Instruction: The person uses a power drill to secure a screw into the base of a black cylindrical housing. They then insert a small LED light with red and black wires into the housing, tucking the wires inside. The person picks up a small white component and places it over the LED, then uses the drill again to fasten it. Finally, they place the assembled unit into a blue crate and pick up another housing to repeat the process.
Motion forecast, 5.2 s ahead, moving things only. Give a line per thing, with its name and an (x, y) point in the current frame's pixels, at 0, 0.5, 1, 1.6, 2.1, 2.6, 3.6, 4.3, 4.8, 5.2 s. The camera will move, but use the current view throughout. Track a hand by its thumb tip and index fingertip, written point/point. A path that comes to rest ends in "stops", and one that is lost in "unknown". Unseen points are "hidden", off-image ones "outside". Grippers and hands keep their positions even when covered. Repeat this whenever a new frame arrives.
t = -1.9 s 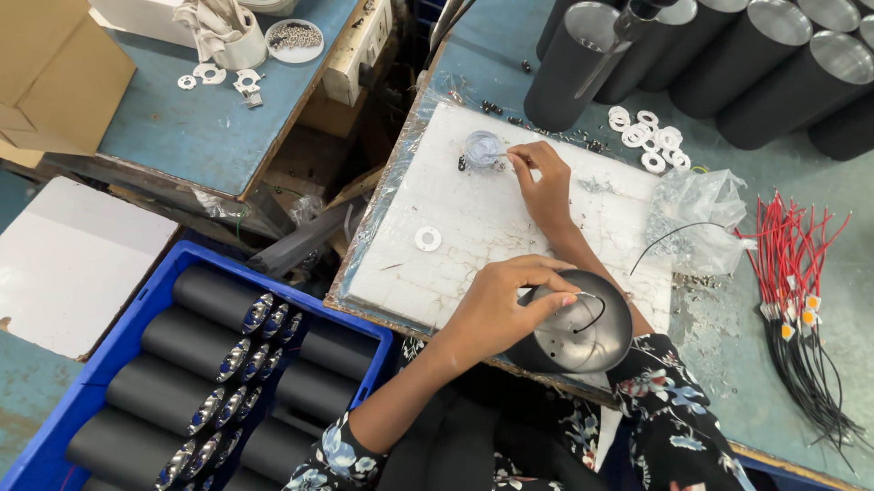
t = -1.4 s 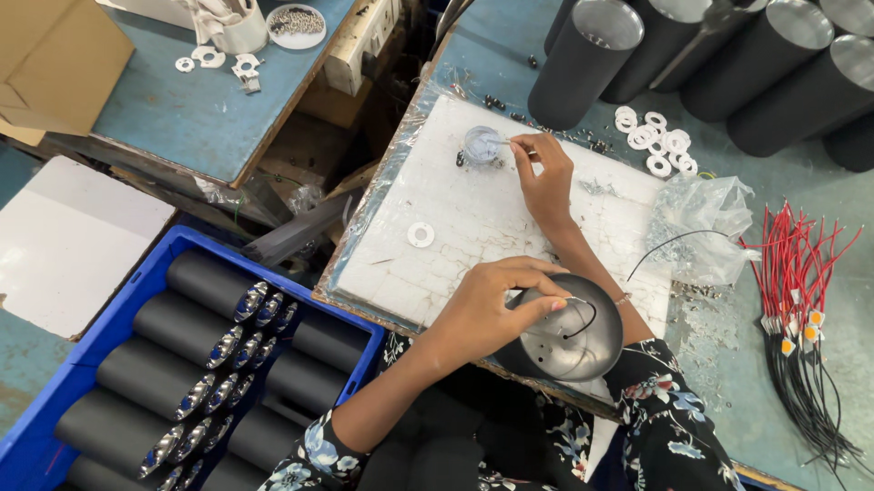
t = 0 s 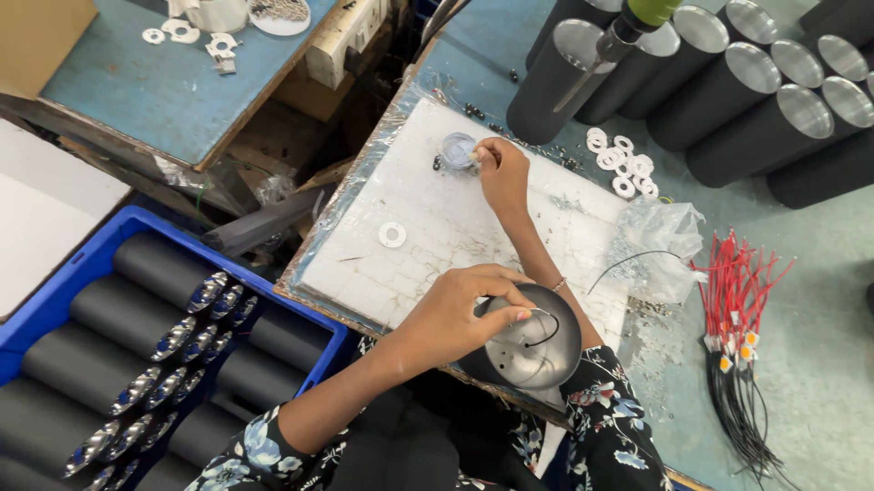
thin paste applicator stick: (474, 155) (476, 155) (475, 162) (477, 157) (491, 162) (551, 192) (554, 303) (560, 304) (548, 300) (559, 299)
LED chip with red and black wires: (533, 311) (536, 306) (538, 307) (539, 306) (546, 308) (545, 302) (537, 286) stops
left hand: (524, 317)/(525, 312) (524, 313)/(528, 309) (525, 314)/(529, 311) (526, 314)/(529, 312) (533, 314)/(537, 302) (532, 308)/(536, 296) (519, 284)/(522, 299) stops
right hand: (481, 149)/(478, 149) (485, 148)/(481, 148) (484, 152)/(477, 152) (490, 150)/(483, 151) (503, 156)/(497, 155) (577, 198)/(569, 194) (566, 329)/(572, 327) (578, 329)/(584, 321) (560, 341)/(563, 330) (575, 331)/(581, 321)

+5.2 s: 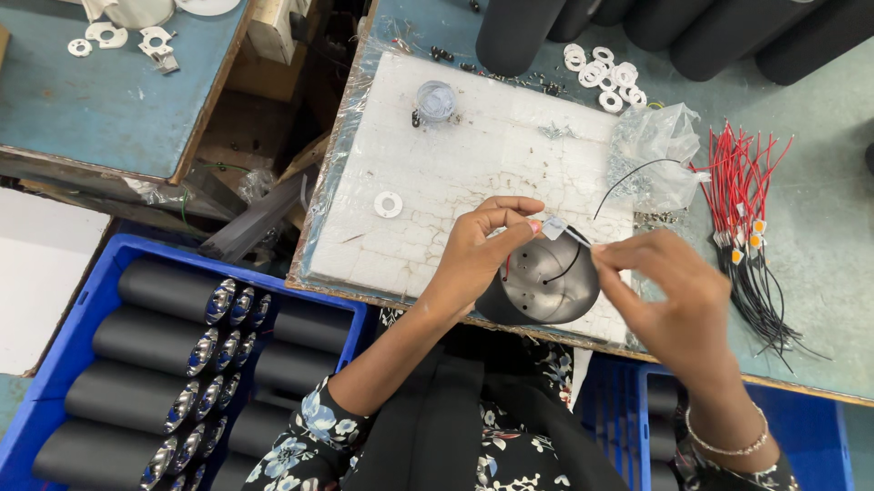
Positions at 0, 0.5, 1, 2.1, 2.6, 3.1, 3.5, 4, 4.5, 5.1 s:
thin paste applicator stick: (578, 237) (590, 228) (588, 230) (590, 226) (532, 103) (474, 87) (485, 85) (493, 78) (496, 89) (493, 75)
LED chip with red and black wires: (552, 228) (555, 227) (558, 227) (559, 226) (560, 231) (567, 236) stops
left hand: (533, 229)/(540, 240) (536, 228)/(541, 241) (540, 228)/(541, 241) (541, 232)/(545, 237) (543, 239)/(545, 239) (549, 245)/(550, 249) stops
right hand: (597, 267)/(603, 256) (613, 246)/(614, 237) (614, 252)/(619, 241) (617, 239)/(615, 229) (554, 114)/(547, 112) (487, 87)/(484, 84) (503, 96)/(497, 88) (505, 92)/(500, 84) (517, 104)/(511, 95) (502, 86)/(502, 79)

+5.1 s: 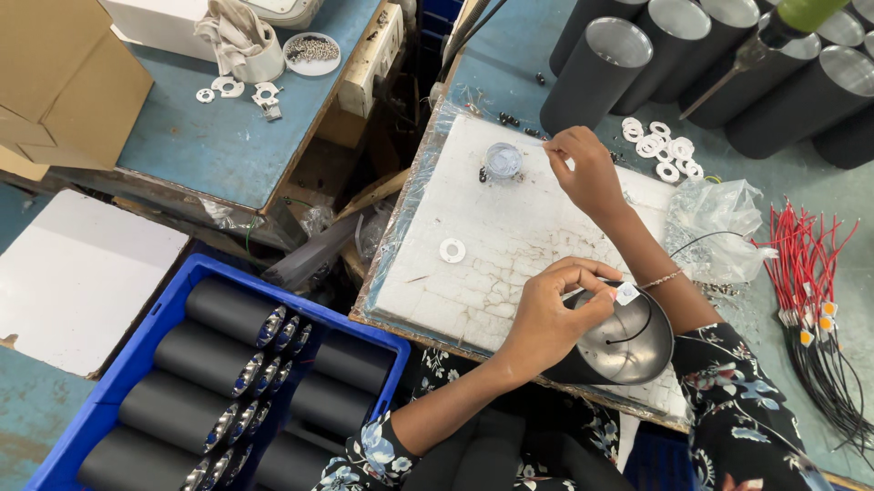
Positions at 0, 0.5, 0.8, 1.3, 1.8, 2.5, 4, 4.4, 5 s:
thin paste applicator stick: (541, 145) (516, 154) (509, 154) (513, 158) (530, 163) (681, 234) (671, 298) (690, 287) (682, 294)
LED chip with red and black wires: (625, 293) (625, 295) (626, 295) (627, 296) (623, 298) (612, 289) stops
left hand: (608, 299)/(610, 303) (608, 300)/(608, 303) (609, 302)/(610, 306) (610, 302)/(611, 307) (605, 303)/(607, 307) (591, 292)/(592, 306) stops
right hand: (549, 154)/(550, 147) (519, 159)/(517, 152) (518, 161)/(511, 151) (522, 157)/(514, 153) (544, 158)/(539, 157) (692, 248)/(689, 237) (661, 340)/(659, 319) (674, 311)/(679, 293) (665, 333)/(673, 323)

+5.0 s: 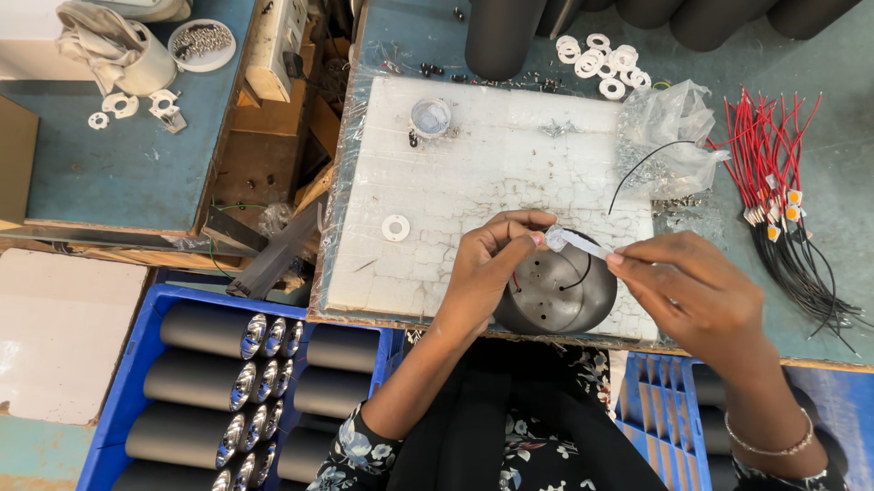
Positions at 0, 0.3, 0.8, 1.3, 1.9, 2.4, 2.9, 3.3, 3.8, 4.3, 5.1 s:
thin paste applicator stick: (589, 247) (586, 253) (572, 241) (449, 122) (435, 131) stops
LED chip with red and black wires: (556, 239) (554, 240) (557, 241) (553, 244) (546, 243) (549, 239) (543, 238) (569, 242) (574, 246) (584, 242) (591, 244)
left hand: (533, 240)/(542, 258) (533, 241)/(540, 260) (535, 244)/(541, 256) (536, 252)/(540, 255) (527, 252)/(529, 253) (532, 249)/(534, 243) (516, 251)/(524, 232) (381, 242)/(375, 242) (353, 242)/(348, 240) (343, 248)/(340, 247) (382, 274)/(384, 273)
right hand: (616, 271)/(620, 261) (624, 288)/(618, 271) (611, 246)/(620, 235) (479, 121)/(478, 113) (506, 137)/(503, 128) (567, 252)/(564, 231) (560, 252)/(559, 235) (583, 253)/(584, 239) (584, 255)/(589, 240) (594, 253)/(599, 246) (604, 256)/(608, 251)

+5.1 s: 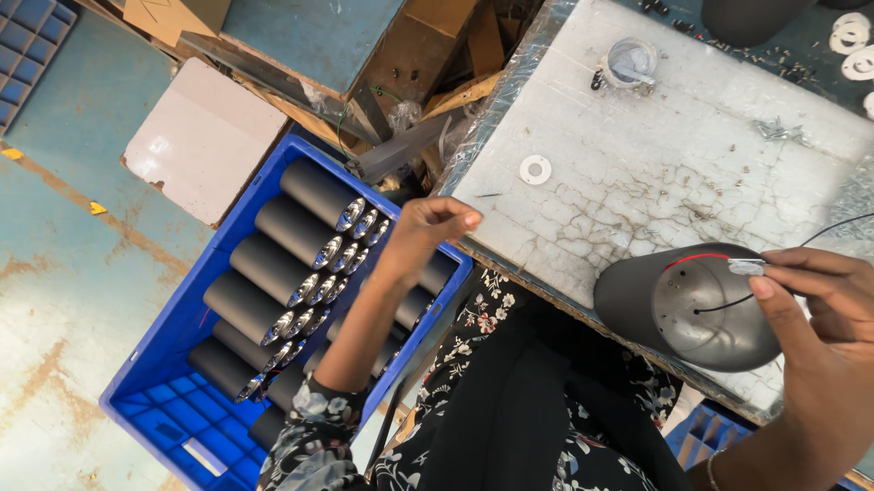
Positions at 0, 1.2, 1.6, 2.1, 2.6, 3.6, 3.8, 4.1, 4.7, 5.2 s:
LED chip with red and black wires: (746, 267) (715, 263) (699, 259) (688, 262) (676, 269) (670, 270) (667, 269) (667, 272) (660, 276) (659, 277)
left hand: (477, 220)/(478, 219) (599, 202)/(590, 215) (635, 254)/(632, 234) (630, 258)/(630, 255) (602, 256)/(614, 239) (627, 246)/(634, 233) (635, 268)/(637, 247) (653, 278)/(630, 260) (638, 280)/(617, 267) (649, 285)/(640, 276)
right hand: (758, 286)/(766, 283) (734, 283)/(737, 266) (720, 280)/(721, 263) (713, 285)/(710, 267) (711, 291)/(712, 278) (702, 284)/(692, 271) (699, 285)/(686, 274) (686, 290)/(675, 275) (726, 343)/(699, 297) (672, 344)/(671, 292)

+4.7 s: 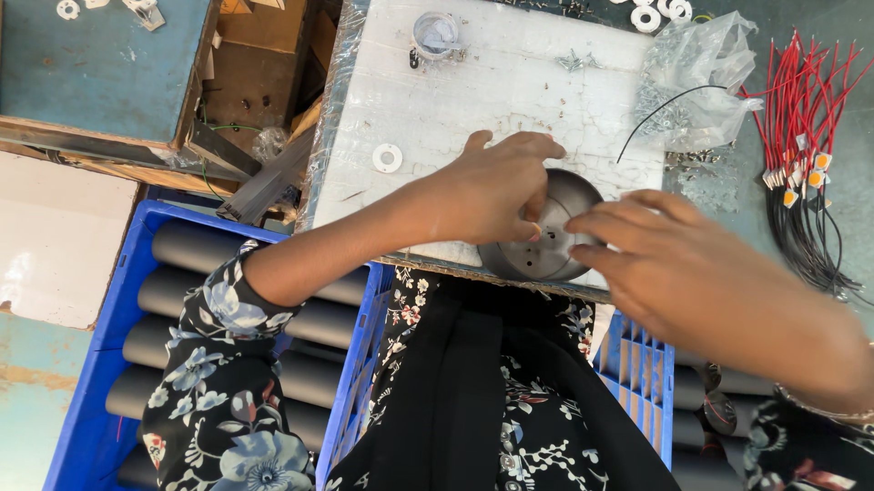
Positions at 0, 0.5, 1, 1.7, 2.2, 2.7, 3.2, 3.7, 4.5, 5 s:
left hand: (527, 240)/(507, 232) (539, 242)/(529, 236) (521, 228)/(513, 213) (532, 237)/(530, 216) (530, 236)/(528, 218) (531, 225)/(537, 207) (526, 227)/(529, 203) (528, 221)/(532, 202) (534, 220)/(542, 202) (534, 221)/(535, 202)
right hand: (604, 279)/(574, 243) (568, 292)/(558, 244) (557, 305)/(554, 245) (553, 304)/(563, 258) (558, 309)/(549, 245) (553, 315)/(550, 246) (555, 316)/(555, 246) (557, 313)/(562, 253) (556, 305)/(563, 253) (549, 306)/(553, 251)

